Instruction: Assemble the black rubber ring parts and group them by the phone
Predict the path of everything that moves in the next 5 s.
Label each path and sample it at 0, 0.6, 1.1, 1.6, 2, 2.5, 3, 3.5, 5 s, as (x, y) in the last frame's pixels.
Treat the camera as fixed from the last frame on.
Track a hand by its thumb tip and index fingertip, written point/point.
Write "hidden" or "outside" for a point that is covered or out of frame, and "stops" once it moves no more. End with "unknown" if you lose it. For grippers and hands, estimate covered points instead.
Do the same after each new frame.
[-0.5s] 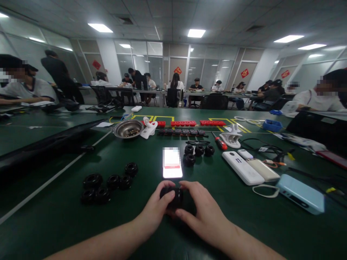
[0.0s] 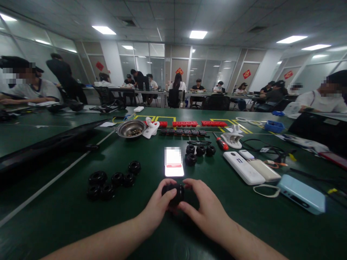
right hand: (184, 201)/(182, 187) (184, 200)/(180, 184) (184, 202)/(182, 184) (184, 204)/(180, 186) (184, 204)/(180, 189) (184, 205)/(181, 192) (182, 203)/(183, 197) (182, 197)/(184, 202) (183, 203)/(182, 188)

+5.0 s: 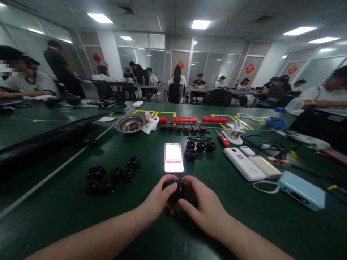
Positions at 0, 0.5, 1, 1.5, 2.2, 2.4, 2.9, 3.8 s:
left hand: (177, 184)/(177, 181) (177, 180)/(178, 185) (177, 184)/(175, 181) (179, 190)/(176, 179) (175, 182)/(176, 180) (175, 182)/(176, 183) (179, 183)/(176, 181) (179, 195)/(176, 180)
right hand: (183, 199)/(181, 184) (182, 205)/(175, 186) (183, 200)/(178, 186) (183, 194)/(183, 196) (182, 198)/(181, 192) (181, 204)/(179, 189) (182, 203)/(179, 185) (183, 198)/(180, 186)

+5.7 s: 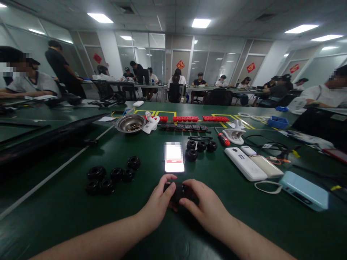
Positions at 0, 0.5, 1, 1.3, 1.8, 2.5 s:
black ring connector assembly: (176, 191) (174, 190) (174, 191) (175, 192) (175, 191) (188, 213)
left hand: (176, 183)/(175, 180) (177, 192)/(175, 180) (179, 191)/(176, 179) (176, 183)/(176, 181) (177, 183)/(176, 181) (190, 237)/(191, 193)
right hand: (184, 200)/(182, 190) (183, 199)/(182, 193) (183, 196)/(182, 192) (183, 203)/(180, 187) (184, 201)/(179, 185) (191, 221)/(186, 208)

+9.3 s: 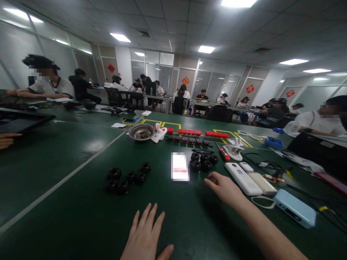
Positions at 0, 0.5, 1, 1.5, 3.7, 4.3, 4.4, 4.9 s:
black ring connector assembly: (145, 168) (148, 166) (171, 185) (187, 196) (190, 227) (179, 200) (177, 197) (183, 194)
right hand: (206, 179)/(207, 179) (152, 168)/(144, 160) (175, 196)/(173, 181) (187, 195)/(184, 191) (190, 231)/(182, 204) (176, 202)/(178, 193) (173, 201)/(175, 191) (184, 194)/(181, 193)

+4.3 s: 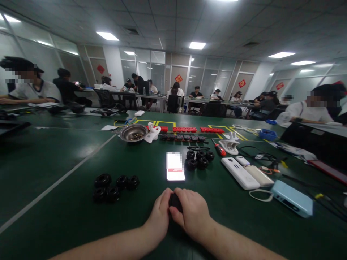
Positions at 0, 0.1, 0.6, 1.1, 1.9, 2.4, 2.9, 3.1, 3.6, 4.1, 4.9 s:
black ring connector assembly: (175, 203) (172, 200) (178, 196) (177, 197) (175, 200) (175, 199) (177, 201) (178, 198) (178, 201) (176, 200) (175, 199)
left hand: (169, 188)/(174, 195) (167, 185)/(173, 193) (178, 194)/(179, 196) (179, 200)/(175, 190) (172, 184)/(175, 194) (173, 182)/(176, 197) (178, 187)/(179, 200) (178, 188)/(179, 196) (179, 191)/(178, 199) (177, 186)/(179, 193) (178, 191)/(178, 189)
right hand: (170, 206)/(172, 196) (167, 206)/(170, 194) (178, 197)/(176, 196) (186, 187)/(182, 209) (181, 213)/(177, 185) (182, 211)/(176, 187) (183, 209)/(177, 195) (185, 200)/(183, 189) (183, 204)/(182, 191) (183, 210)/(178, 187) (179, 206)/(179, 198)

